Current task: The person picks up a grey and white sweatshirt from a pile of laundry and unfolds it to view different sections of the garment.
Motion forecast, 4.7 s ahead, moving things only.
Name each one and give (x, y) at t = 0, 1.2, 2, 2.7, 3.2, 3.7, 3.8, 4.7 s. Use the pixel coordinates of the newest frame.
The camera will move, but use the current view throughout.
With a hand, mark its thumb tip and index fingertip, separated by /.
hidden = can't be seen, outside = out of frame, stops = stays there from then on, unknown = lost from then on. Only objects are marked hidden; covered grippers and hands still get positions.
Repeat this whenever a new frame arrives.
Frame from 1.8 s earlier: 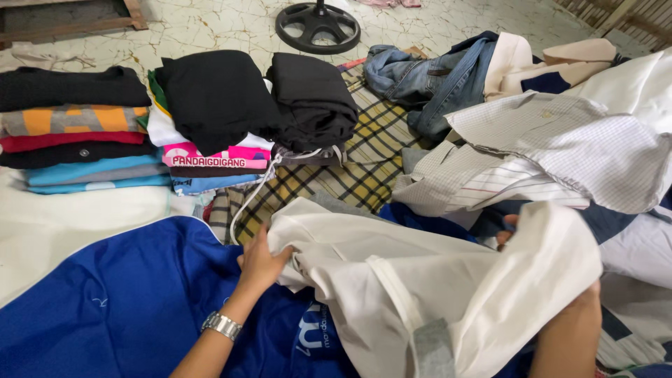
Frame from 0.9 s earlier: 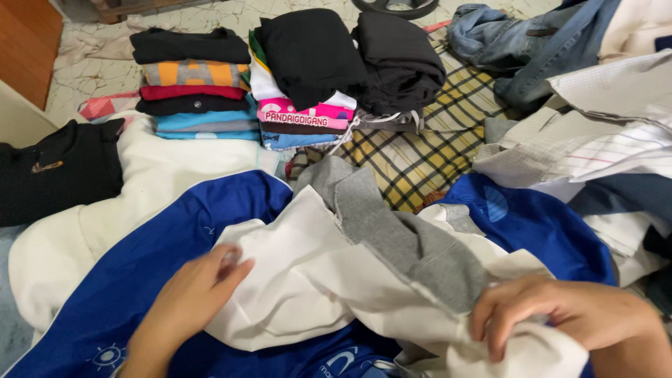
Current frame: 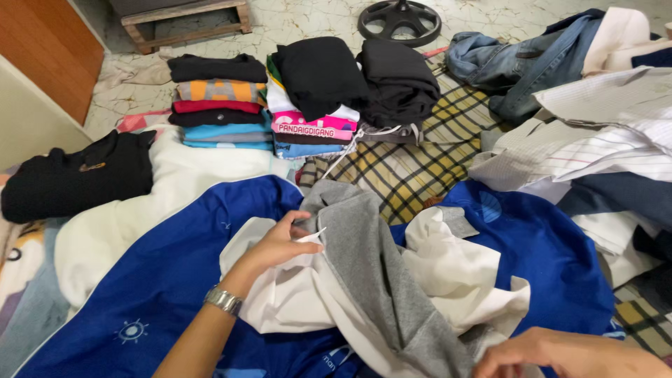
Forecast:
grey and white sweatshirt: (378, 278) (319, 241) (315, 261) (380, 313) (389, 304) (330, 286) (322, 285) (304, 247)
left hand: (317, 249)/(308, 220) (124, 254)/(129, 248) (163, 321)/(162, 282) (238, 271)/(234, 264) (320, 267)/(317, 251) (174, 202)/(176, 210) (165, 191)/(169, 196) (131, 179)/(105, 161)
right hand: outside (386, 327)/(391, 267) (447, 288)/(448, 262) (468, 261)/(468, 242) (367, 231)/(362, 208) (389, 192)/(400, 180) (395, 194)/(407, 179) (388, 150)/(394, 123)

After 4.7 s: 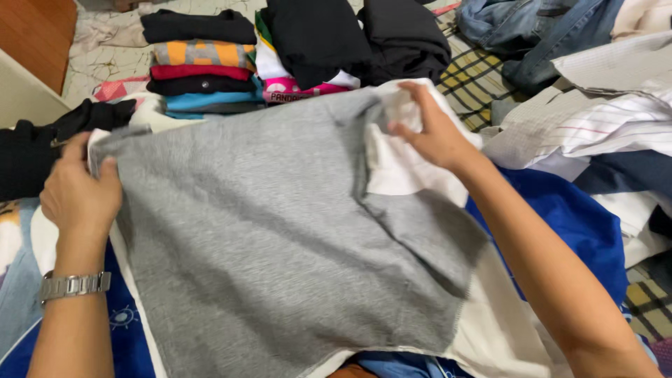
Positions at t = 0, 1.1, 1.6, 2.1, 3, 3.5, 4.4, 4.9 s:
grey and white sweatshirt: (304, 231) (299, 214) (370, 245) (350, 245) (333, 236) (349, 249) (325, 215) (338, 232)
left hand: (114, 161)/(83, 142) (416, 219)/(398, 201) (507, 124)/(503, 123) (386, 180)/(382, 154) (207, 172)/(188, 158) (227, 282)/(218, 258) (163, 136)/(146, 130) (286, 231)/(277, 181)
right hand: (395, 125)/(401, 94) (484, 260)/(493, 259) (554, 238)/(561, 243) (518, 203)/(522, 194) (413, 147)/(419, 135) (440, 133)/(428, 128) (472, 61)/(470, 72) (445, 178)/(448, 169)

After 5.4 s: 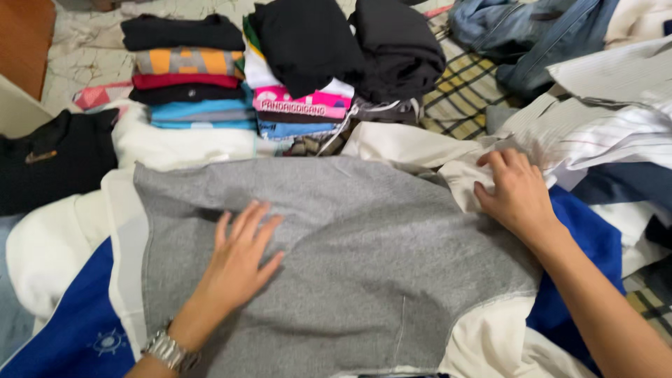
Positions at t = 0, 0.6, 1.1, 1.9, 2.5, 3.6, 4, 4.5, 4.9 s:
grey and white sweatshirt: (341, 262) (336, 263) (338, 259) (336, 282) (332, 284) (323, 273) (330, 271) (321, 254) (323, 269)
left hand: (281, 254)/(278, 218) outside outside (143, 240)/(124, 239) (143, 243)/(111, 221) outside outside outside/(149, 369) (157, 341)/(164, 323)
right hand: (476, 187)/(482, 164) (446, 331)/(437, 313) (425, 361)/(409, 338) outside/(416, 369) (444, 363)/(429, 335) (538, 252)/(522, 241) (517, 298)/(490, 246) (505, 340)/(512, 323) (581, 77)/(557, 45)

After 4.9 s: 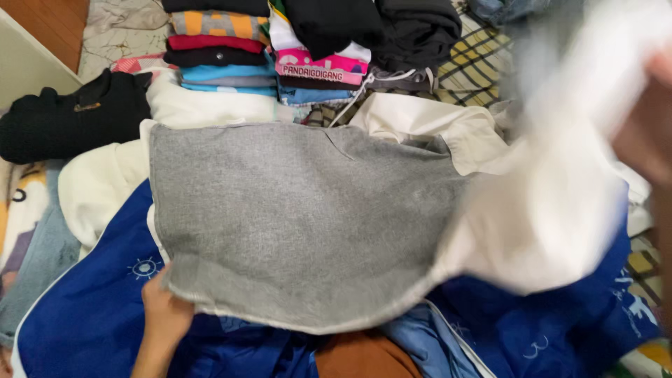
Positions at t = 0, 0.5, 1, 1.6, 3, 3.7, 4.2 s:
grey and white sweatshirt: (341, 215) (323, 197) (348, 177) (323, 219) (412, 190) (430, 229) (448, 223)
left hand: (184, 282)/(190, 267) (156, 275)/(161, 266) (113, 188)/(117, 187) (418, 197)/(418, 193) (552, 278)/(545, 267) (524, 133)/(513, 142) (554, 186)/(566, 179)
right hand: (599, 25)/outside (511, 196)/(514, 161) (619, 83)/(630, 74) (591, 205)/(582, 197) (591, 276)/(570, 256) (589, 285)/(587, 278) (594, 212)/(607, 206)

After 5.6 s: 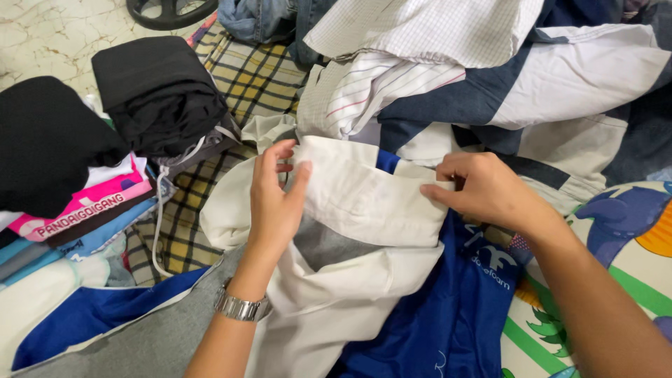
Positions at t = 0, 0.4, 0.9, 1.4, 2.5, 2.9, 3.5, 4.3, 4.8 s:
grey and white sweatshirt: (278, 315) (254, 332) (264, 330) (263, 328) (257, 336) (270, 344) (254, 338) (262, 349) (274, 340)
left hand: (307, 168)/(292, 149) (255, 258)/(254, 264) (248, 286)/(250, 289) outside outside outside outside outside outside
right hand: (424, 193)/(442, 189) (419, 272)/(411, 251) (404, 212)/(406, 211) (409, 205)/(414, 192) (414, 213)/(423, 217) (434, 209)/(448, 213) (437, 195)/(442, 201) (457, 230)/(458, 228) (439, 271)/(443, 248)

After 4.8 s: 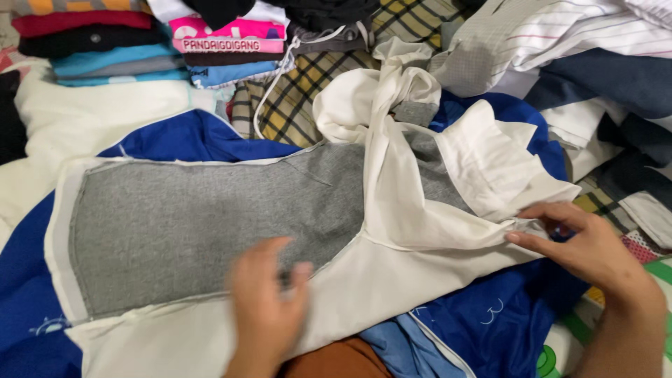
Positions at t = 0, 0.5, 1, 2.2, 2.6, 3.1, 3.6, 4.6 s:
grey and white sweatshirt: (326, 242) (340, 247) (335, 221) (349, 232) (348, 234) (356, 227) (347, 238) (335, 243)
left hand: (302, 271)/(284, 244) (365, 193)/(356, 179) (312, 75)/(335, 66) (250, 278)/(232, 244) (108, 257)/(109, 252) (173, 267)/(180, 229) (108, 246)/(108, 248) (99, 320)/(68, 316)
right hand: (518, 241)/(527, 224) (518, 225)/(532, 225) (492, 226)/(511, 211) (516, 218)/(515, 206) (516, 219)/(512, 217) (512, 215)/(515, 216) (524, 218)/(525, 213) (526, 228)/(527, 215)

